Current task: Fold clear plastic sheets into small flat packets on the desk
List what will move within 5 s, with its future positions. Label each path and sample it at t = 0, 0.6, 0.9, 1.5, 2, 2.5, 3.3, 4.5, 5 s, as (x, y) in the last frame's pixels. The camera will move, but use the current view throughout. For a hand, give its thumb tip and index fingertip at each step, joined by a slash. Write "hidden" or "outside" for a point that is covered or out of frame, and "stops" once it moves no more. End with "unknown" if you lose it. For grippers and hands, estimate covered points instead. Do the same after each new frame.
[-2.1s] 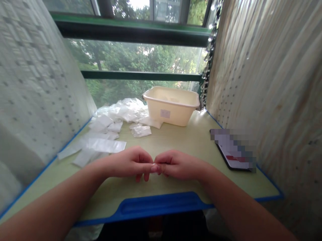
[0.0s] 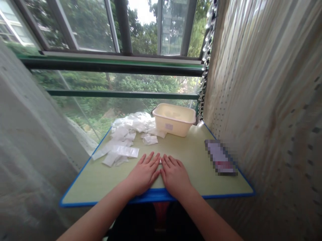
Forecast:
clear plastic sheet: (150, 140) (150, 140) (150, 140) (150, 140) (152, 140) (157, 145) (162, 145) (160, 149) (155, 145)
left hand: (160, 172)/(162, 158) (156, 171)/(160, 160) (154, 170)/(160, 161) (151, 135)/(153, 133) (150, 143)/(148, 137) (154, 147)/(154, 147) (160, 142)/(159, 142) (159, 143)/(158, 142) (151, 135)/(161, 137)
right hand: (163, 169)/(161, 158) (166, 170)/(165, 158) (166, 167)/(164, 165) (175, 105)/(174, 104) (162, 135)/(159, 135) (157, 149)/(156, 144) (162, 146)/(161, 137) (161, 142)/(164, 147) (162, 143)/(164, 146)

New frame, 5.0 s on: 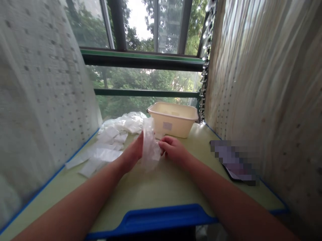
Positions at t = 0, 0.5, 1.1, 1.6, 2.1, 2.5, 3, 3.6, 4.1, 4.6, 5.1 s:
clear plastic sheet: (150, 146) (152, 153) (159, 159) (158, 163) (153, 156) (154, 158) (161, 169) (160, 171) (159, 168) (157, 169) (155, 163)
left hand: (144, 130)/(157, 135) (156, 146)/(159, 145) (153, 145)/(152, 145) (148, 144)/(151, 146) (142, 141)/(144, 132) (137, 139)/(144, 136) (156, 155)/(159, 138) (155, 166)/(151, 153) (152, 153)/(150, 147) (150, 151)/(146, 154) (148, 144)/(148, 142)
right hand: (159, 142)/(161, 146) (159, 142)/(161, 134) (158, 154)/(161, 148) (168, 140)/(164, 137) (166, 146)/(161, 144) (171, 140)/(167, 141) (167, 136)/(167, 141) (163, 162)/(160, 159) (166, 149)/(161, 148) (164, 155)/(158, 153) (169, 145)/(165, 146)

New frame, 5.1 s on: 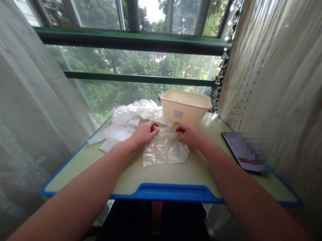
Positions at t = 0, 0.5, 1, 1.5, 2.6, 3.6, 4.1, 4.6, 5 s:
clear plastic sheet: (165, 147) (169, 151) (167, 151) (171, 154) (171, 159) (174, 161) (174, 166) (163, 149) (158, 143)
left hand: (159, 129)/(159, 128) (159, 129)/(160, 130) (157, 135)/(161, 130) (160, 136)/(162, 134) (162, 139)/(164, 136) (160, 140)/(156, 136) (159, 150)/(162, 149) (159, 129)/(157, 135) (162, 121)/(156, 131)
right hand: (179, 133)/(176, 133) (188, 123)/(183, 124) (186, 129)/(181, 127) (183, 128)/(184, 124) (175, 135)/(176, 132) (167, 145)/(164, 136) (172, 157)/(168, 135) (169, 142)/(168, 129) (165, 141)/(165, 139)

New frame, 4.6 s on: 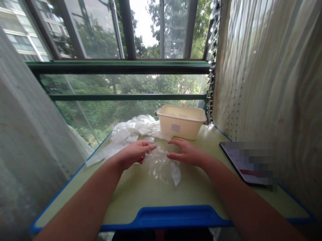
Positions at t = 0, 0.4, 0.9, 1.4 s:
clear plastic sheet: (163, 166) (157, 160) (163, 141) (160, 143)
left hand: (158, 145)/(155, 152) (159, 137)/(154, 147) (155, 132)/(150, 140) (154, 133)/(153, 142)
right hand: (168, 158)/(167, 144) (163, 157)/(164, 155) (177, 138)/(176, 141) (170, 145)/(169, 149)

